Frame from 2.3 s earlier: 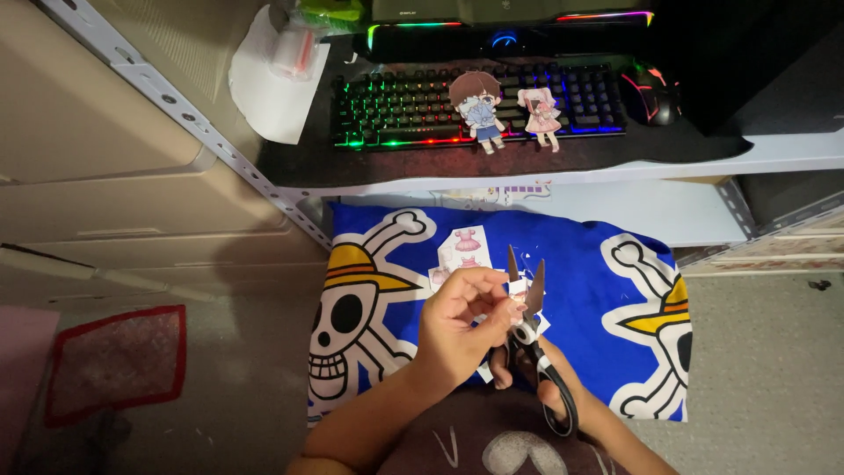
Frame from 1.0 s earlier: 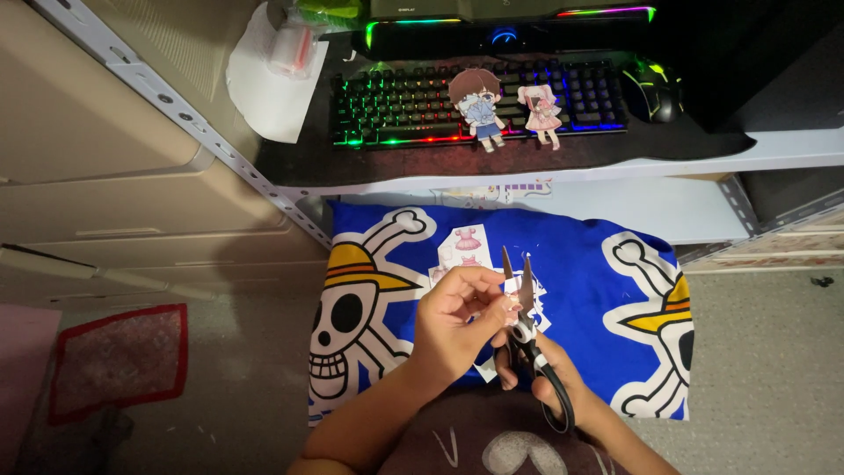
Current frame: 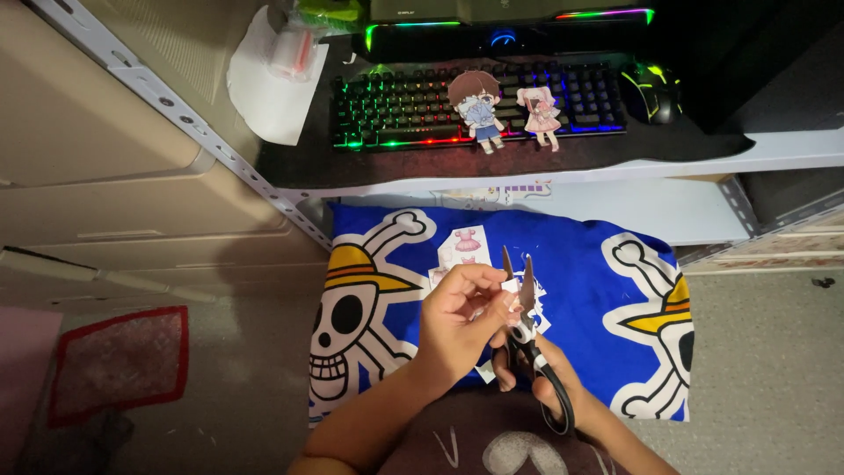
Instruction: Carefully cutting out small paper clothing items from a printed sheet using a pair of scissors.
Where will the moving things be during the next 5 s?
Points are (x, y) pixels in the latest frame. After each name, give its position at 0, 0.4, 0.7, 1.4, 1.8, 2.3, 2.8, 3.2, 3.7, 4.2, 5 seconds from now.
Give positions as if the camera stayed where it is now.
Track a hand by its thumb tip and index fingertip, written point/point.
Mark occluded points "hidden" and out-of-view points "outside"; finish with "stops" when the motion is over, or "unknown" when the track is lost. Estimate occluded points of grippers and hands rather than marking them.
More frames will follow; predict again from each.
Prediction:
black and white scissors: (524, 332) (524, 335) (524, 335) (521, 332) (543, 316) (571, 269) (589, 259) (585, 265) (547, 298) (544, 334) (549, 337)
small pink paper clothing cutout: (513, 300) (512, 299) (512, 299) (509, 297) (501, 295) (512, 300) (522, 297) (526, 295) (518, 283) stops
left hand: (510, 299)/(506, 284) (509, 300)/(505, 283) (507, 300)/(503, 287) (506, 299)/(501, 281) (503, 296)/(492, 262) (506, 314)/(504, 247) (520, 307)/(508, 255) (522, 307)/(514, 272) (498, 285)/(500, 272) (515, 292)/(496, 275) (516, 295)/(504, 287)
right hand: (544, 384)/(492, 347) (544, 385)/(491, 347) (540, 381)/(489, 346) (535, 380)/(489, 348) (538, 362)/(510, 330) (516, 313)/(537, 269) (529, 302)/(551, 263) (526, 304)/(551, 266) (543, 360)/(511, 302) (562, 400)/(516, 342) (586, 395)/(519, 352)

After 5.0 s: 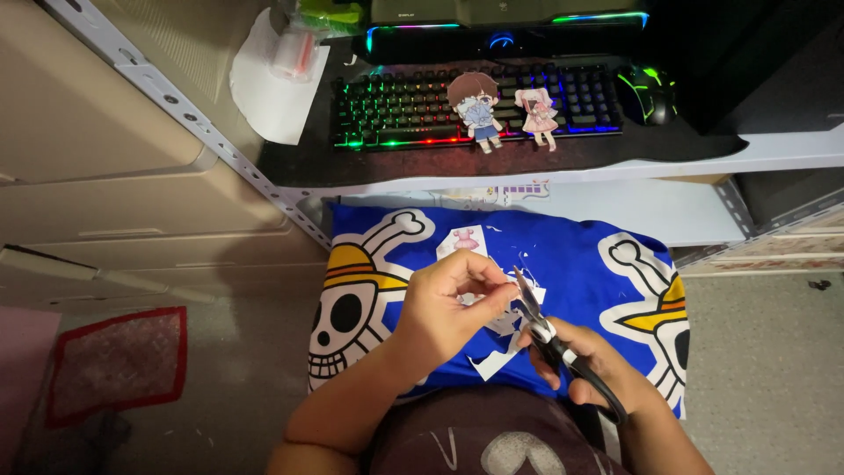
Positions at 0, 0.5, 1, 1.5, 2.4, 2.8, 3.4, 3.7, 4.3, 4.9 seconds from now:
left hand: (514, 292)/(502, 284) (513, 290)/(504, 282) (514, 290)/(505, 286) (515, 287)/(512, 279) (515, 288)/(516, 282) (518, 283)/(516, 275) (516, 296)/(528, 234) (520, 301)/(542, 283) (513, 305)/(544, 282) (520, 292)/(534, 294)
right hand: (582, 390)/(517, 349) (582, 387)/(520, 349) (584, 388)/(520, 350) (586, 386)/(522, 349) (584, 386)/(522, 351) (584, 383)/(524, 351) (597, 388)/(527, 356) (602, 389)/(528, 361) (601, 391)/(529, 364) (604, 390)/(529, 370)

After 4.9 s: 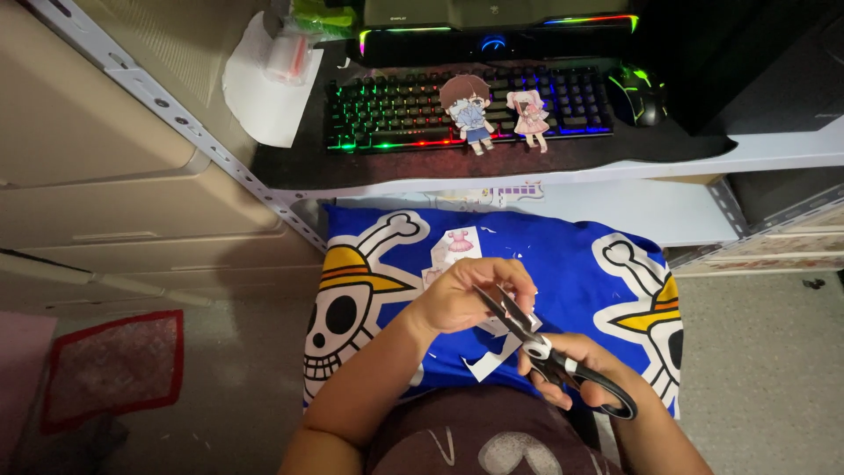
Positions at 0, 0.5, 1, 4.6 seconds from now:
black and white scissors: (538, 347) (541, 346) (541, 355) (537, 286)
left hand: (513, 295)/(527, 297) (513, 292)/(513, 290) (506, 293)/(504, 293) (497, 331)/(491, 322)
right hand: (597, 393)/(523, 374) (601, 396)/(522, 369) (606, 409)/(518, 376) (509, 325)/(517, 290)

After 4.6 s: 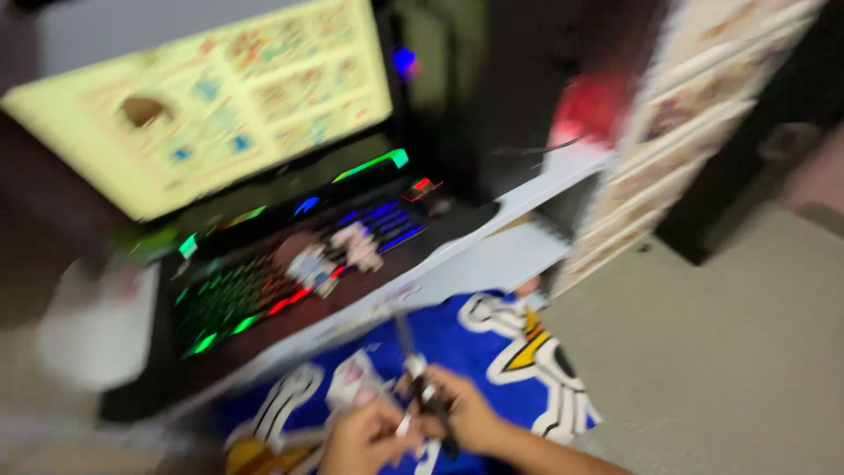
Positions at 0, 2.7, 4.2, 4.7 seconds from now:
black and white scissors: (419, 376) (422, 348) (402, 397) (402, 400)
small pink paper clothing cutout: (404, 422) (397, 398) (380, 370) (377, 373)
left hand: (414, 436)/(404, 431) (396, 394)/(424, 403) (380, 379)/(373, 376) (378, 381)/(370, 377)
right hand: (412, 426)/(407, 389) (409, 411)/(403, 366) (422, 457)/(378, 392) (424, 458)/(377, 396)

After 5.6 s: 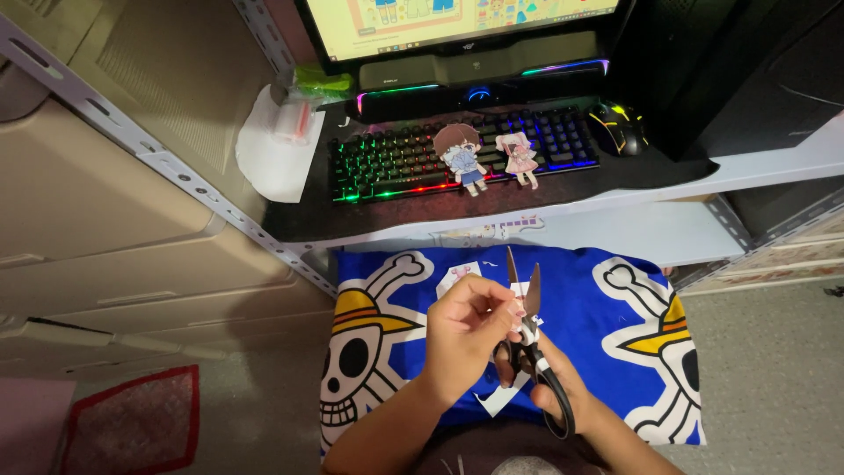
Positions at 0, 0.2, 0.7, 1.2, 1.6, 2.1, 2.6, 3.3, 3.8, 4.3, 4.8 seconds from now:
right hand: (539, 395)/(502, 341) (539, 393)/(500, 345) (537, 389)/(497, 341) (538, 384)/(493, 323) (542, 392)/(500, 308) (542, 397)/(503, 309) (546, 389)/(502, 315) (550, 391)/(496, 321) (548, 394)/(497, 333) (550, 399)/(497, 332) (548, 396)/(500, 340)

